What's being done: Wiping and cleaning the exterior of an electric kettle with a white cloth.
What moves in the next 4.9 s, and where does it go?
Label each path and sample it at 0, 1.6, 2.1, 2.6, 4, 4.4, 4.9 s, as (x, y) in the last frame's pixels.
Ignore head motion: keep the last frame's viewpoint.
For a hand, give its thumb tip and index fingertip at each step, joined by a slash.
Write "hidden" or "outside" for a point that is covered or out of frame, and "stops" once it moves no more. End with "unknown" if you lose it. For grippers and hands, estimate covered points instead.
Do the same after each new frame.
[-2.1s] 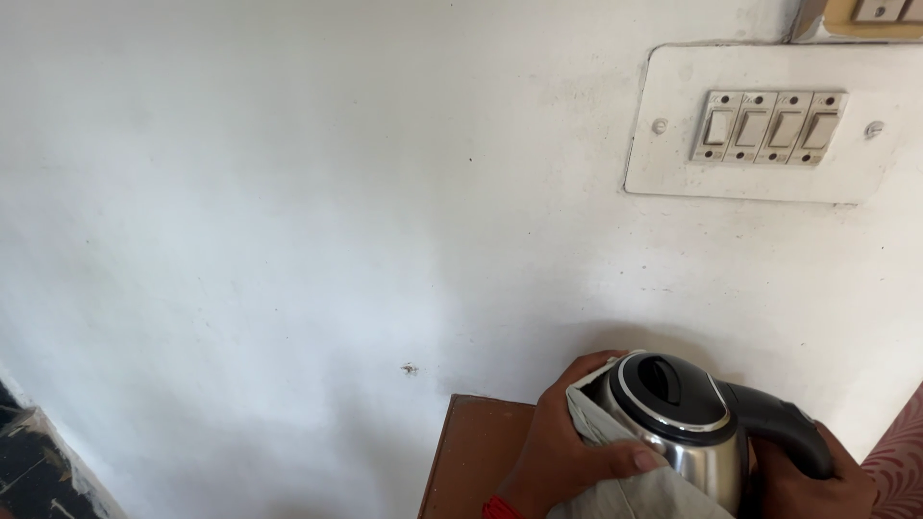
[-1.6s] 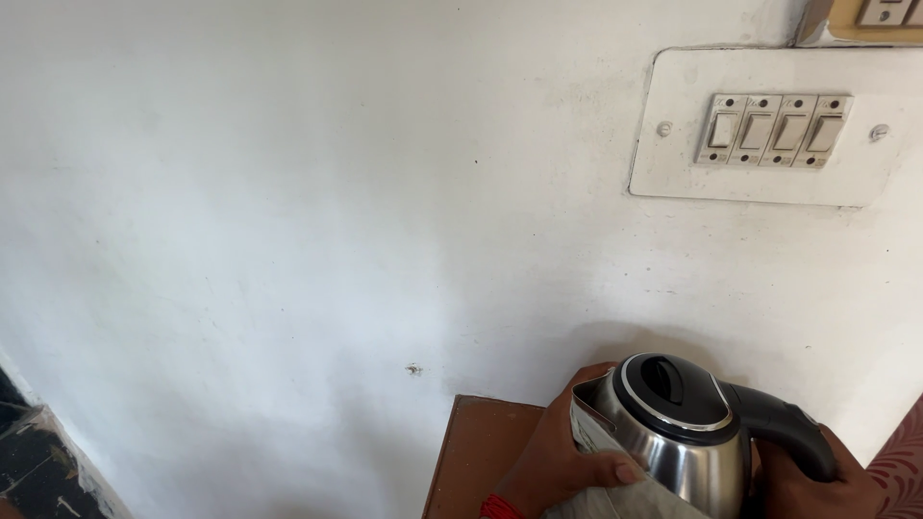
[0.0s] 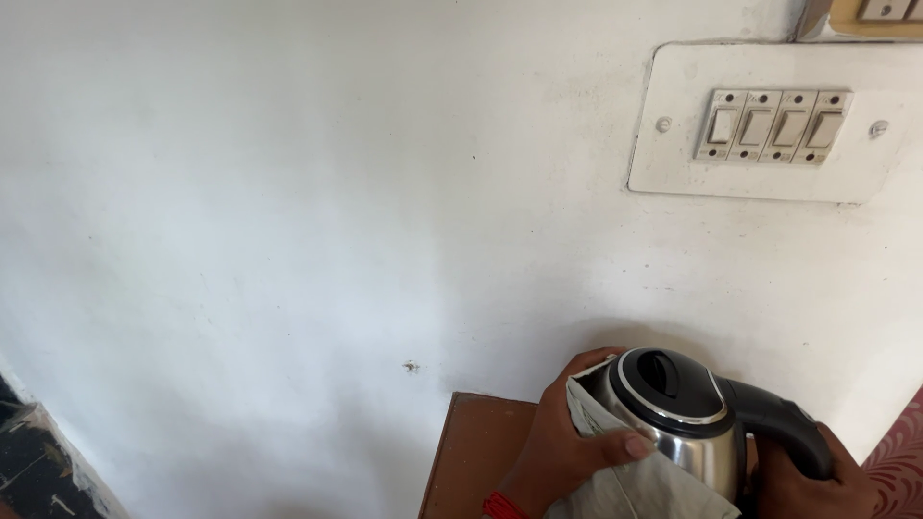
steel electric kettle with black lid and handle: (681, 440) hidden hidden hidden (687, 423) (728, 434) (693, 443)
white cloth: (637, 480) (621, 474) (630, 470) (618, 466) (581, 392) (598, 398) (616, 429)
left hand: (642, 441)/(626, 356) (626, 437)/(619, 364) (642, 433)/(631, 363) (616, 425)/(622, 367) (757, 431)/(701, 349) (807, 456)/(754, 397) (727, 473)/(665, 382)

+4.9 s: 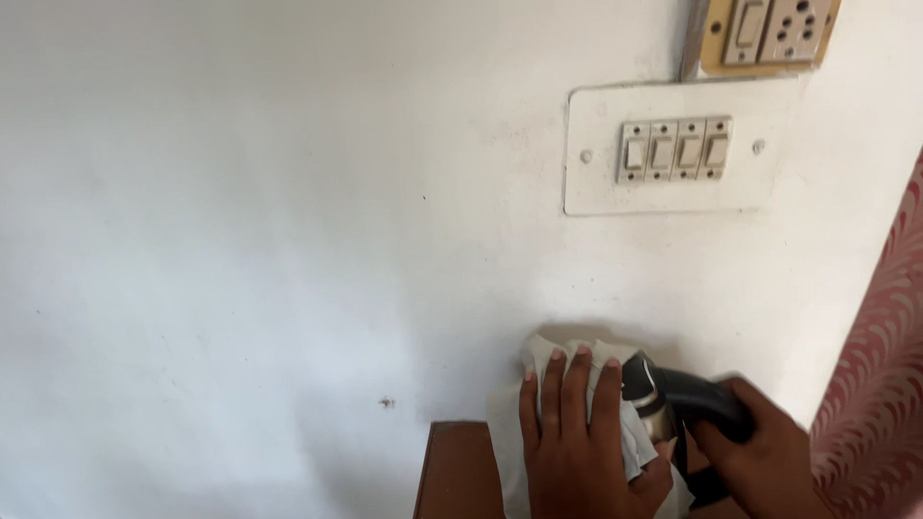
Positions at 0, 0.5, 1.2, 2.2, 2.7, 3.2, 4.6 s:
steel electric kettle with black lid and handle: (643, 421) (647, 419) (619, 414) (636, 435) (623, 444) (627, 417) (603, 419)
white cloth: (570, 415) (605, 437) (625, 459) hidden hidden (573, 408) (643, 431)
left hand: (662, 435)/(603, 367) (660, 360)/(618, 331) (569, 389)/(532, 366) unknown
right hand: (690, 413)/(700, 400) (671, 421)/(684, 413) (691, 426)/(702, 425) (712, 432)/(711, 429) (705, 429)/(700, 423) (694, 428)/(687, 414) outside/(705, 503)

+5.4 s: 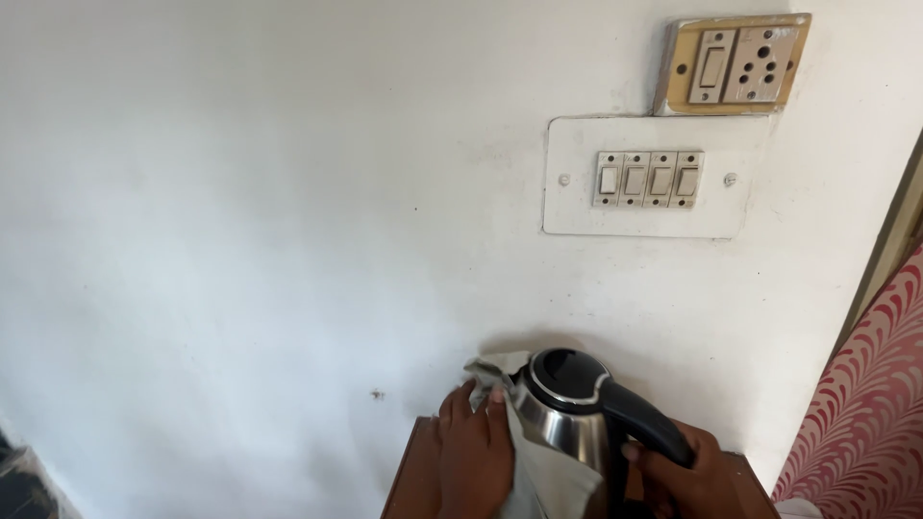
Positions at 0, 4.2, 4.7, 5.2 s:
white cloth: (534, 458) (557, 428) (588, 445) (631, 468)
right hand: (634, 445)/(635, 441) outside/(628, 503) unknown

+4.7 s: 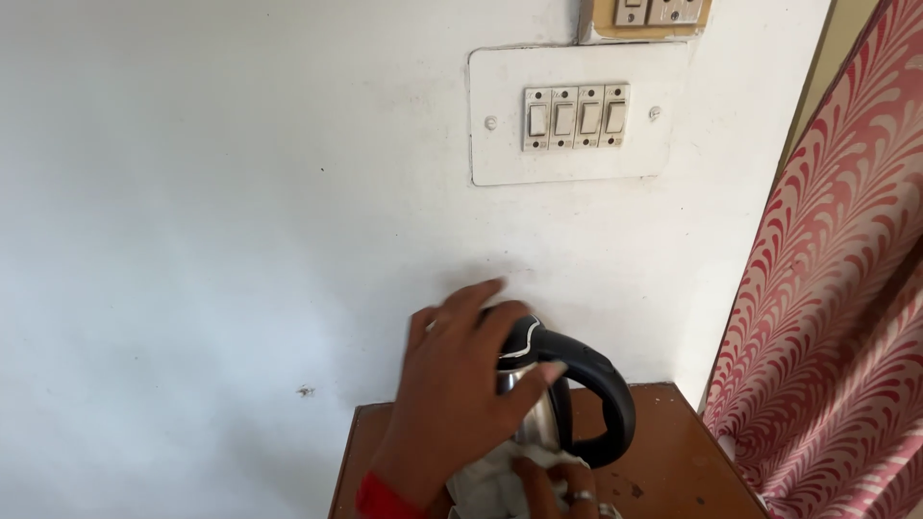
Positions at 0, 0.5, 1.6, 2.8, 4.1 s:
steel electric kettle with black lid and handle: (522, 401) (522, 415) (526, 420) (530, 400) (539, 407)
white cloth: (550, 414) (599, 429) (603, 415) (576, 399) (622, 442)
left hand: (536, 347)/(508, 312) (572, 352)/(526, 331) (556, 337)/(524, 314) (537, 320)/(533, 310) (524, 315)/(525, 303)

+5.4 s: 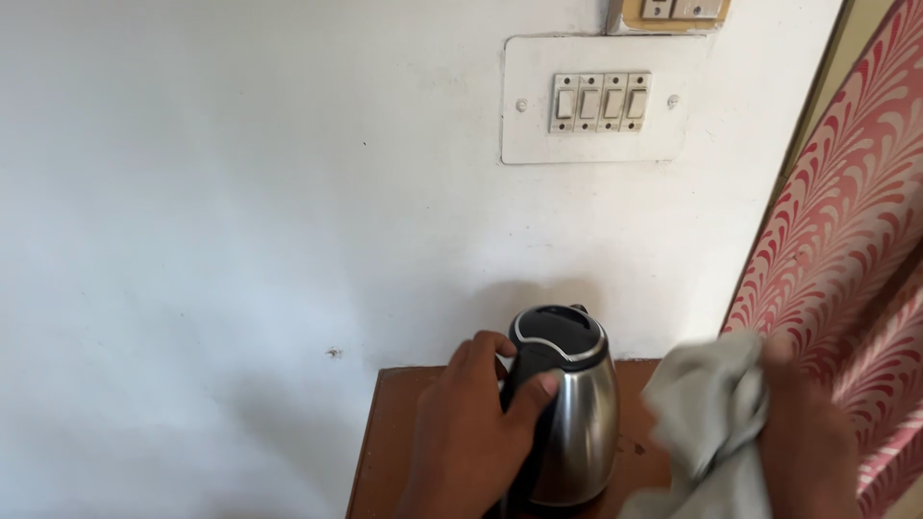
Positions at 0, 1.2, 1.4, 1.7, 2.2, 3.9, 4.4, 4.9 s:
steel electric kettle with black lid and handle: (565, 407) (555, 386) (555, 378) (552, 396) (565, 386) (570, 376) (570, 378) (550, 369)
white cloth: (707, 425) (558, 372) (562, 378) (558, 377) (617, 384) (685, 448) (580, 319) (571, 382)
left hand: (553, 380)/(506, 357) (501, 313)/(494, 353) (499, 310)/(491, 353) (500, 312)/(493, 349) (502, 312)/(495, 350) (505, 307)/(502, 335) (502, 306)/(501, 333) (496, 307)/(499, 333)
right hand: (895, 354)/(864, 368) (572, 382)/(569, 363) (573, 380)/(569, 359) (559, 406)/(546, 356) (645, 287)/(611, 314) (739, 479)/(732, 454) (546, 294)/(551, 272) (561, 357)/(588, 285)

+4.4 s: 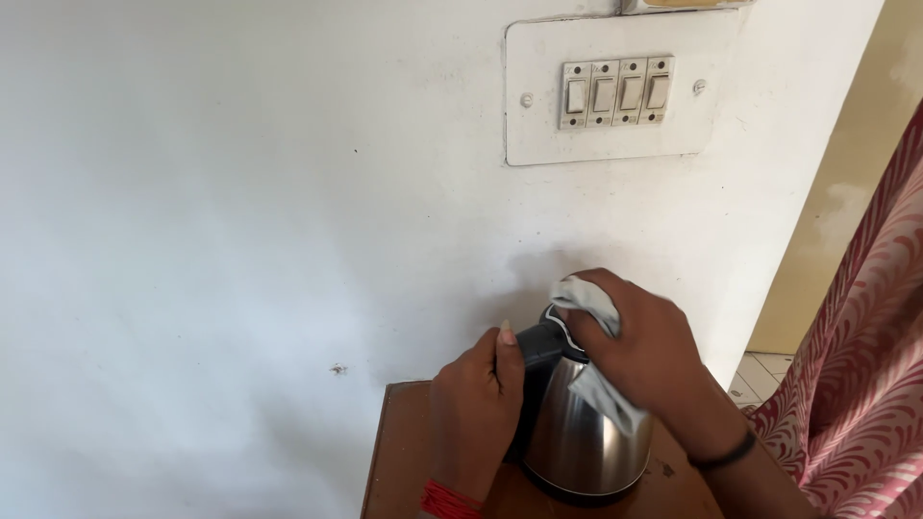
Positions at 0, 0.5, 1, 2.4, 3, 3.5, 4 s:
steel electric kettle with black lid and handle: (584, 407) (562, 396) (573, 408) (568, 403) (564, 388) (561, 394) (563, 383)
white cloth: (594, 339) (585, 411) (570, 332) (584, 342) (574, 337) (598, 374) (619, 384)
left hand: (507, 326)/(507, 355) (501, 327)/(506, 354) (498, 327)/(505, 355) (495, 324)/(510, 384) (493, 324)/(515, 362) (499, 327)/(517, 380) (494, 327)/(519, 367)
right hand: (556, 312)/(562, 286) (574, 381)/(603, 302) (550, 301)/(549, 288) (569, 309)/(579, 299) (574, 303)/(580, 290) (594, 369)/(616, 334) (636, 355)/(649, 333)

